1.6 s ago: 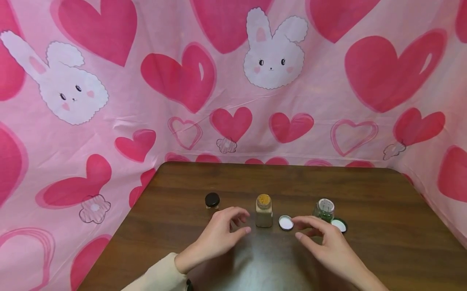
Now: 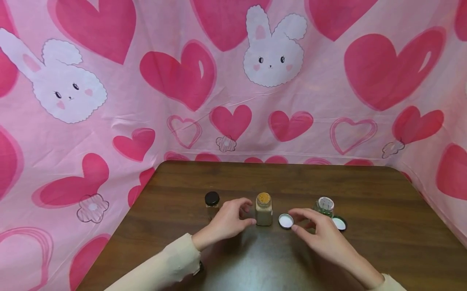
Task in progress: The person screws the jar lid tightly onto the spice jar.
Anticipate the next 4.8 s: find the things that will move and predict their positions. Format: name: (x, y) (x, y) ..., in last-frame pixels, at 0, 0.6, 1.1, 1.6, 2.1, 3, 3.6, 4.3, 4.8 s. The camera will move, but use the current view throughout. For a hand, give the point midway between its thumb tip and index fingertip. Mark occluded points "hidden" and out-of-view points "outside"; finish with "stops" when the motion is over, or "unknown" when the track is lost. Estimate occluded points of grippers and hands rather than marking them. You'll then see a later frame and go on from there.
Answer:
right hand: (291, 223) (289, 221) (286, 218) (283, 217) (284, 219) (284, 221) (284, 222) (283, 224) (282, 225)

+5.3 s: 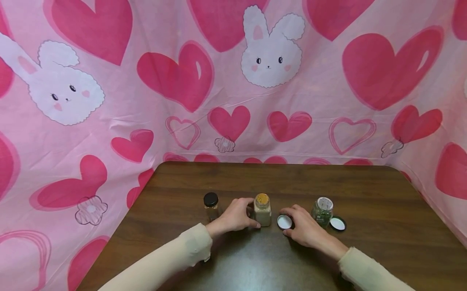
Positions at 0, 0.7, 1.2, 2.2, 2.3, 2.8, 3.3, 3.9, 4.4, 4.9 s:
silver jar lid: (285, 222) (284, 222) (284, 221) (284, 219) (284, 219) (284, 217) (283, 216) (282, 214) (282, 212) (282, 209)
right hand: (281, 227) (281, 228) (282, 226) (282, 224) (282, 223) (282, 221) (281, 219) (280, 217) (281, 215) (280, 213)

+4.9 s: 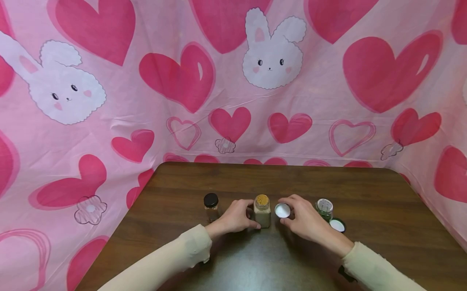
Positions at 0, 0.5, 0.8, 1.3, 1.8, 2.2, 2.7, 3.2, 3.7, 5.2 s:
silver jar lid: (282, 210) (282, 208) (282, 206) (281, 203) (279, 202) (278, 202) (277, 202) (276, 202) (276, 200) (272, 198)
right hand: (280, 214) (281, 211) (280, 210) (279, 207) (277, 205) (276, 206) (275, 206) (274, 205) (274, 202) (269, 198)

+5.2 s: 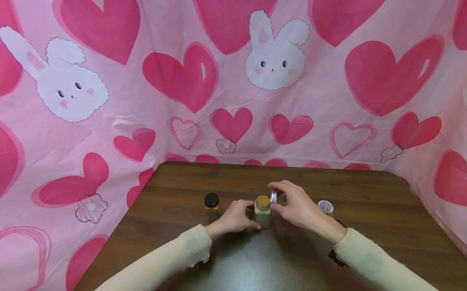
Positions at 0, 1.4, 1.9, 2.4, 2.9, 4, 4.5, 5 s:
silver jar lid: (274, 198) (266, 197) (265, 198) (264, 199) stops
right hand: (271, 199) (262, 199) (261, 200) (260, 202) stops

